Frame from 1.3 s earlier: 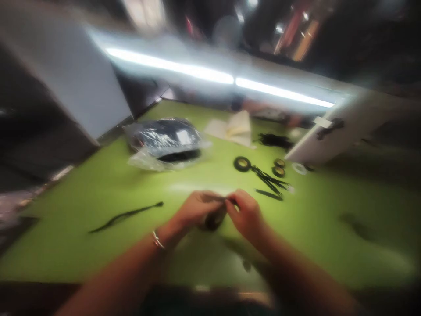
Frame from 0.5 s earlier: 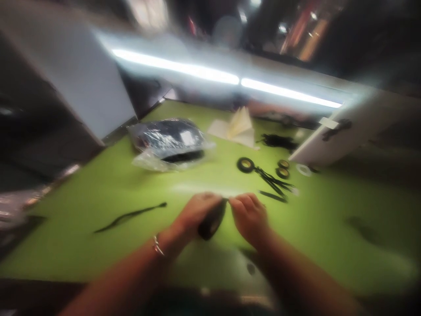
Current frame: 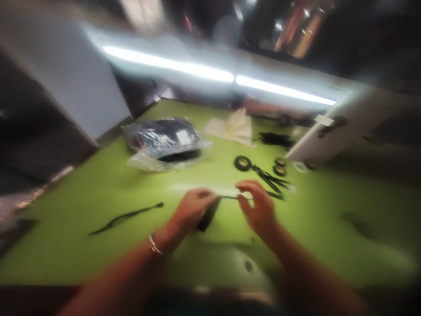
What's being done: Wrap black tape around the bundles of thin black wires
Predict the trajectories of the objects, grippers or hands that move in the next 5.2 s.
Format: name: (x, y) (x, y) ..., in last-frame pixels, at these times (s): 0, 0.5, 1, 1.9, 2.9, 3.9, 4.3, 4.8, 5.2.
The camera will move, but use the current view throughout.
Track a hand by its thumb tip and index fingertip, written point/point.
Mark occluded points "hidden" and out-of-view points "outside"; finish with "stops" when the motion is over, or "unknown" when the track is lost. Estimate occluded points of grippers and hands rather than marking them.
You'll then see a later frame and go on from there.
black tape roll: (208, 216) (214, 222) (213, 222) (210, 222) (215, 217) (214, 217) (214, 218) (210, 222) (211, 221)
left hand: (220, 196)/(219, 200) (224, 200)/(223, 205) (225, 199)/(222, 206) (226, 204)/(225, 203) (223, 206)/(224, 204) (223, 194)/(222, 200) (217, 189)/(220, 205) (219, 196)/(217, 208) (221, 197)/(222, 204)
right hand: (242, 194)/(239, 188) (228, 202)/(224, 206) (228, 204)/(228, 210) (231, 202)/(226, 209) (232, 202)/(224, 206) (228, 204)/(226, 205) (231, 203)/(226, 210) (229, 205)/(221, 207) (228, 202)/(226, 203)

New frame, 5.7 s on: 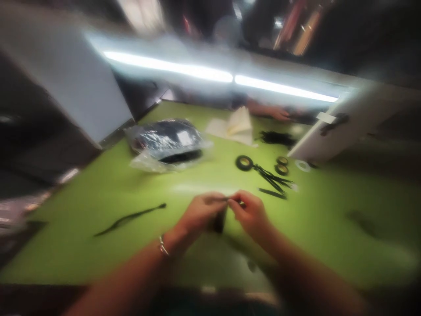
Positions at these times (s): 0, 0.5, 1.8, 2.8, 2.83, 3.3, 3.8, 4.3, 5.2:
black tape roll: (219, 221) (220, 218) (218, 220) (210, 223) (210, 223) (210, 219) (213, 220) (217, 220) (213, 227)
left hand: (229, 203)/(229, 200) (223, 199)/(225, 199) (228, 205)/(229, 200) (223, 195)/(217, 210) (222, 194)/(217, 210) (220, 198)/(218, 206) unknown
right hand: (230, 200)/(229, 206) (231, 201)/(229, 205) (232, 202)/(229, 205) (229, 208)/(218, 204) (229, 208)/(218, 204) (226, 205)/(220, 202) (229, 202)/(227, 207) (230, 203)/(223, 205) (232, 202)/(231, 207)

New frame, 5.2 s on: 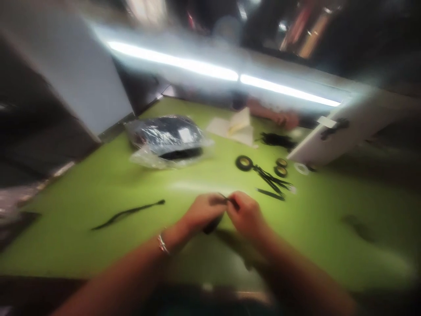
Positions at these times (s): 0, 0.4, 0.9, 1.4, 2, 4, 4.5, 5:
thin black wire bundle: (228, 199) (231, 198) (229, 202) (223, 200) (222, 202) (238, 245) (233, 240) (228, 236)
left hand: (227, 206)/(229, 207) (231, 206)/(232, 207) (230, 199)/(230, 205) (224, 197)/(225, 204) (222, 193)/(220, 207) (238, 254)/(242, 266) (229, 313)/outside (228, 247)/(224, 258)
right hand: (231, 201)/(229, 206) (231, 202)/(233, 202) (231, 208)/(231, 202) (230, 203)/(226, 206) (232, 203)/(227, 212) (239, 251)/(249, 260) outside (236, 256)/(243, 263)

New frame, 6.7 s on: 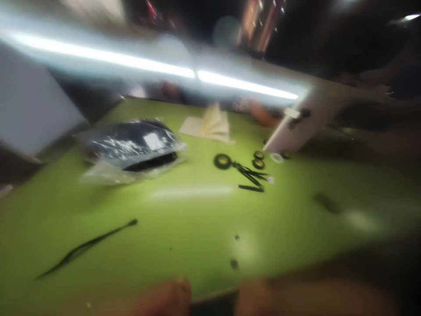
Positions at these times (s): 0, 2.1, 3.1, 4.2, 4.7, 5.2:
black tape roll: hidden hidden (181, 235) (172, 244) stops
thin black wire bundle: hidden (202, 208) (198, 207) (202, 193) (266, 161) (260, 167)
left hand: outside (205, 211)/(206, 215) (197, 201)/(196, 206) (183, 191)/(185, 190) (177, 189)/(178, 190) (177, 190)/(179, 191)
right hand: outside (205, 217)/(194, 194) (205, 210)/(201, 211) (212, 195)/(211, 200) (266, 162)/(266, 164) unknown

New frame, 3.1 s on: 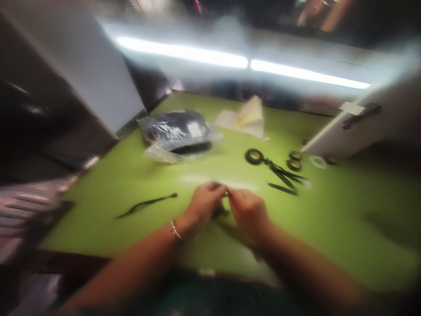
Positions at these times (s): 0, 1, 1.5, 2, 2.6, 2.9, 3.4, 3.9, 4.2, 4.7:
thin black wire bundle: (227, 192) (232, 180) (305, 159) (296, 165) (285, 171) stops
thin black wire bundle: hidden hidden hidden hidden hidden hidden (220, 165) (216, 187) (226, 179) (226, 173)
left hand: (228, 186)/(225, 191) (217, 174)/(217, 175) (211, 172)/(210, 173) (211, 173)/(211, 175) (215, 209)/(214, 207) (222, 199)/(208, 205) (210, 171)/(215, 175) (208, 170)/(208, 176) (217, 181)/(212, 189) (171, 190)/(174, 191)
right hand: (234, 196)/(229, 196) (242, 184)/(240, 188) (305, 160)/(304, 162) unknown

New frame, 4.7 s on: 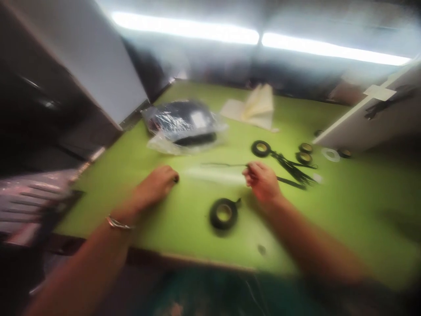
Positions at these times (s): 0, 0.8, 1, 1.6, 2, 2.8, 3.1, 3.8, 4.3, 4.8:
black tape roll: (224, 213) (224, 213) (221, 212) (224, 179) (228, 179) (225, 196) (224, 200) (226, 196) (226, 204) (232, 193)
thin black wire bundle: (230, 165) (212, 169) (216, 171) (221, 168) (221, 169) (222, 173) (228, 178) (230, 174) (229, 182) (230, 180)
left hand: (175, 181)/(178, 182) (218, 168)/(219, 173) (220, 170)/(220, 176) (226, 177)/(227, 171) (228, 177)/(230, 170) (229, 176)/(227, 180) (232, 182)/(226, 184) (226, 180)/(232, 178) (226, 193)/(231, 184) (232, 189)/(235, 185)
right hand: (249, 162)/(247, 167) (238, 190)/(243, 199) (231, 230)/(230, 221) (237, 193)/(230, 182) (234, 174)/(234, 185) (234, 185)/(235, 186) (231, 182)/(231, 185) (232, 176)/(235, 183) (232, 184)/(233, 188) (234, 183)/(234, 189)

